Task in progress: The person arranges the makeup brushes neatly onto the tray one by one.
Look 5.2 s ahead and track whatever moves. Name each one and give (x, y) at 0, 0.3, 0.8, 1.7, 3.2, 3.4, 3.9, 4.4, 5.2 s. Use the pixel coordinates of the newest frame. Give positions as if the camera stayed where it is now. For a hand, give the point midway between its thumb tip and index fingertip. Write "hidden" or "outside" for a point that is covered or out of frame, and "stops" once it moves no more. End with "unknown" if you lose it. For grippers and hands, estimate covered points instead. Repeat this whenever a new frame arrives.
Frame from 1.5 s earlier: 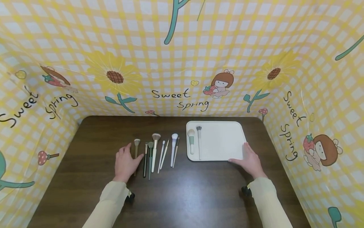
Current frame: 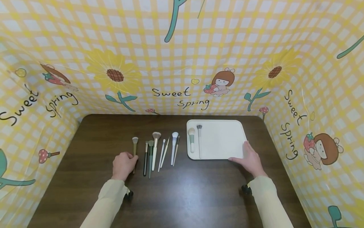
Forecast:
olive-gold handled makeup brush: (135, 153) (134, 152) (135, 150) (141, 141) (163, 135) (166, 134) (173, 134) (181, 133) (200, 136)
left hand: (130, 158) (131, 157) (132, 155) (136, 144) (157, 142) (159, 141) (167, 141) (174, 139) (192, 140)

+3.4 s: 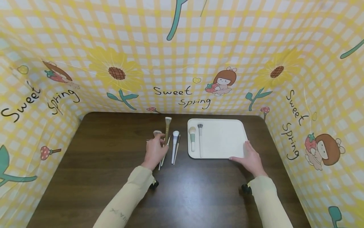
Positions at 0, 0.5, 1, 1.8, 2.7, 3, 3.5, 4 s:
olive-gold handled makeup brush: (167, 133) (174, 133) (182, 132) (201, 135) (206, 137) (206, 138) stops
left hand: (160, 140) (168, 139) (175, 138) (193, 139) (201, 144) (199, 144) (198, 144) (194, 139)

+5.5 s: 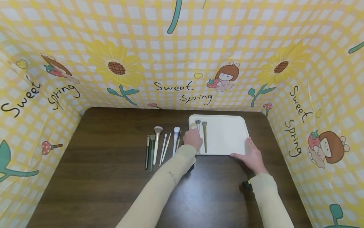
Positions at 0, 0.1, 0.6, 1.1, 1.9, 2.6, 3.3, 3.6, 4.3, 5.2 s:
left hand: (192, 138) (192, 138) (192, 140) (191, 138) (189, 129) (181, 131) (164, 135) (154, 137) (141, 146) (142, 154)

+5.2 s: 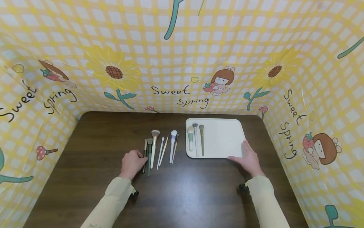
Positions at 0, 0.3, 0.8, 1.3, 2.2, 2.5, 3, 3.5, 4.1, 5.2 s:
black-handled makeup brush: (144, 156) (144, 155) (143, 152) (144, 150) (147, 139) (148, 139) (157, 137) (162, 136) (170, 135) (183, 135)
left hand: (139, 157) (140, 157) (139, 155) (139, 152) (142, 144) (143, 143) (151, 142) (156, 141) (164, 140) (176, 139)

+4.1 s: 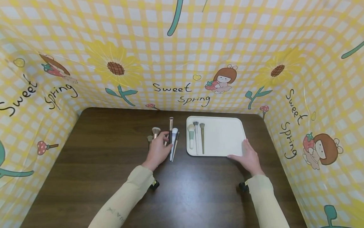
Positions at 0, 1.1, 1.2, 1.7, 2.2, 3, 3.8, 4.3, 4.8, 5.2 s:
black-handled makeup brush: (171, 133) (183, 133) (185, 133) (193, 134) (199, 135) (206, 136) stops
left hand: (165, 138) (177, 137) (178, 137) (186, 138) (192, 138) (199, 138) (200, 142) stops

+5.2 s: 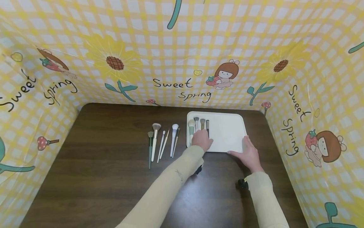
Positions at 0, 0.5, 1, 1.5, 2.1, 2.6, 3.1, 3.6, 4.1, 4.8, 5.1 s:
left hand: (203, 140) (204, 133) (202, 131) (195, 131) (176, 139) (151, 145) (141, 150) (142, 151) (142, 152) stops

